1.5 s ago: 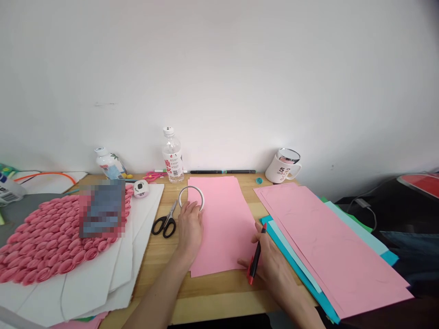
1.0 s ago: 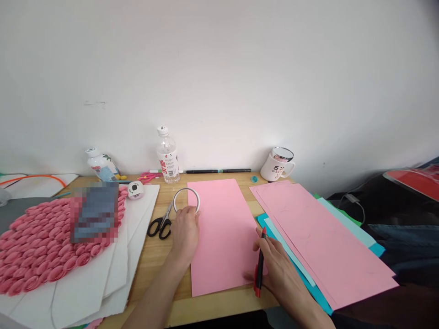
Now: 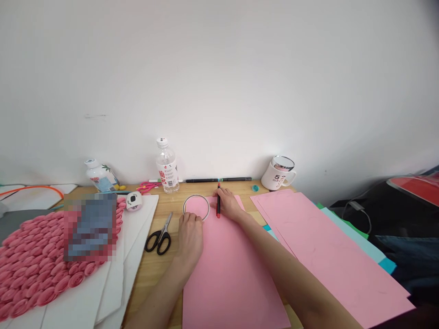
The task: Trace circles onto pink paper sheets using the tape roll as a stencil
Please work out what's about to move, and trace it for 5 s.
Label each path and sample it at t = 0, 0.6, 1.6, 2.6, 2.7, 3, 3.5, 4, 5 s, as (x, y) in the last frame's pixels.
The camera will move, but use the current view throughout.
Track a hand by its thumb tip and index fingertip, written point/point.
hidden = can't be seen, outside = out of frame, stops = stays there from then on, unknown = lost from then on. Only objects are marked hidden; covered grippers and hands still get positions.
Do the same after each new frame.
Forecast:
black and red pen: (219, 201) (214, 207) (214, 202) (263, 250) (262, 258) (274, 283) (268, 288) (216, 206) (216, 209)
left hand: (197, 223)/(202, 227) (204, 220)/(209, 222) (205, 220)/(207, 214) (196, 237)/(194, 223) (196, 239)/(193, 225) (192, 238)/(191, 225) (189, 233)/(195, 221) (201, 225)/(206, 213) (200, 226)/(207, 215)
right hand: (213, 202)/(214, 198) (209, 205)/(209, 203) (211, 201)/(207, 199) (252, 240)/(252, 239) (254, 250)/(254, 246) (266, 299)/(258, 269) (269, 309)/(257, 278) (212, 202)/(212, 201) (211, 205)/(210, 204)

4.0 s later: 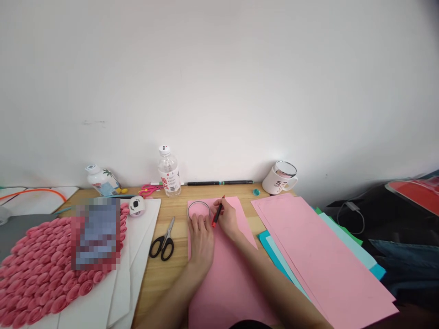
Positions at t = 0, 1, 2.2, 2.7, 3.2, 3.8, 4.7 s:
black and red pen: (218, 211) (218, 214) (221, 204) (220, 204) (221, 206) (219, 206) (229, 201)
left hand: (203, 230)/(208, 217) (203, 231)/(209, 219) (203, 228)/(209, 215) (203, 230)/(208, 223) (203, 228)/(209, 223) (203, 228)/(209, 222) (205, 220)/(213, 209)
right hand: (214, 207)/(214, 207) (213, 210)/(212, 209) (218, 202)/(214, 200) (222, 201)/(213, 201) (220, 202)/(213, 202) (217, 203)/(211, 202) (219, 197)/(215, 195)

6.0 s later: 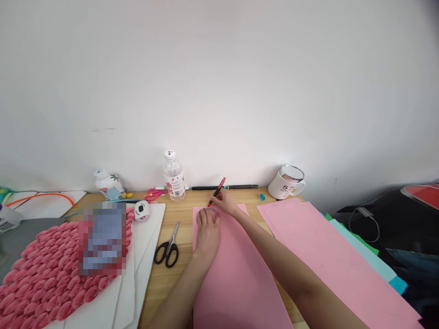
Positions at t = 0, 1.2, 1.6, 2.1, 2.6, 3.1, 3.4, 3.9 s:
black and red pen: (217, 191) (231, 199) (239, 217) (241, 229) (238, 235) (230, 244) (215, 248) (213, 255)
left hand: (211, 225)/(216, 214) (214, 222)/(216, 223) (215, 221)/(217, 222) (213, 223)/(216, 224) (210, 225)/(215, 224) (210, 223)/(216, 221) stops
right hand: (211, 198)/(215, 196) (226, 205)/(230, 199) (230, 219)/(235, 214) (232, 229)/(230, 227) (230, 233)/(225, 230) (221, 241)/(215, 236) (210, 246)/(201, 237) (216, 256)/(200, 242)

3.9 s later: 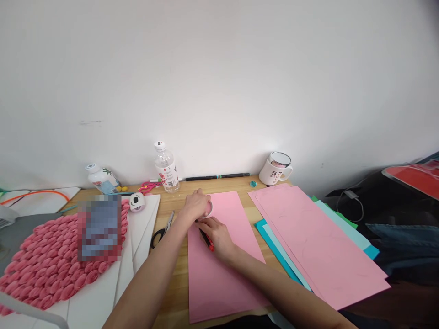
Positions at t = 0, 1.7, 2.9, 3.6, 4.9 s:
thin white tape roll: (202, 207) hidden (202, 207) (201, 206) (222, 202)
black and red pen: (206, 239) (181, 196) (212, 181) (250, 222) (243, 213)
right hand: (209, 240)/(194, 228) (183, 203)/(182, 199) (211, 184)/(212, 182) (244, 222)/(246, 225) (237, 212)/(238, 216)

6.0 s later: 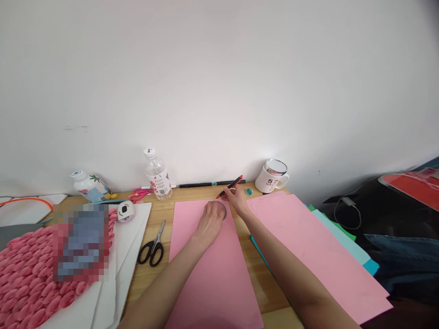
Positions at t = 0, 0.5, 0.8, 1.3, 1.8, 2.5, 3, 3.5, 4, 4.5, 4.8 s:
black and red pen: (230, 186) (218, 186) (219, 187) (221, 186) (217, 186) (241, 197) (246, 208) (240, 234) (241, 237) (226, 241) (217, 243)
right hand: (224, 186)/(227, 188) (214, 189)/(217, 190) (214, 191)/(219, 191) (216, 188)/(219, 189) (213, 189)/(217, 189) (235, 200)/(239, 200) (237, 208)/(242, 208) (231, 229)/(227, 226) (233, 231)/(228, 228) (221, 236)/(215, 229) (217, 241)/(205, 229)

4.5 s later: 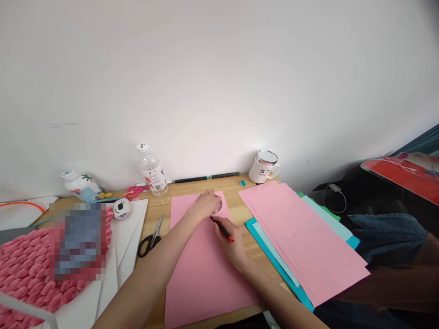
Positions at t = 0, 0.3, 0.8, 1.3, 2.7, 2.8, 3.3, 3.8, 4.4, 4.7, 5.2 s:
thin white tape roll: (213, 204) (213, 204) (213, 205) hidden (213, 203) (213, 203) (212, 203) (209, 196) (195, 227) stops
black and red pen: (222, 229) (213, 232) (243, 219) (203, 183) (214, 179) (215, 179) (252, 209) (224, 278) (229, 250) (216, 236) (225, 230)
stack of pink paper sheets: (206, 250) (206, 250) (206, 250) (206, 250) (206, 250) (206, 250) (206, 250) (207, 247) (211, 239) stops
left hand: (213, 208)/(217, 206) (213, 209)/(217, 205) (210, 209)/(217, 208) (215, 210)/(220, 205) (212, 212)/(219, 203) (211, 212)/(219, 204) (209, 211)/(215, 212) (203, 202)/(204, 204) (188, 241)/(194, 244) (189, 242)/(193, 245) (194, 241)/(197, 237)
right hand: (217, 225)/(211, 220) (213, 231)/(202, 220) (235, 217)/(231, 213) (200, 188)/(203, 186) (210, 181)/(212, 182) (211, 181)/(213, 181) (240, 207)/(235, 207) (214, 315)/(211, 282) (220, 270)/(219, 254) (210, 247)/(208, 238) (216, 229)/(213, 222)

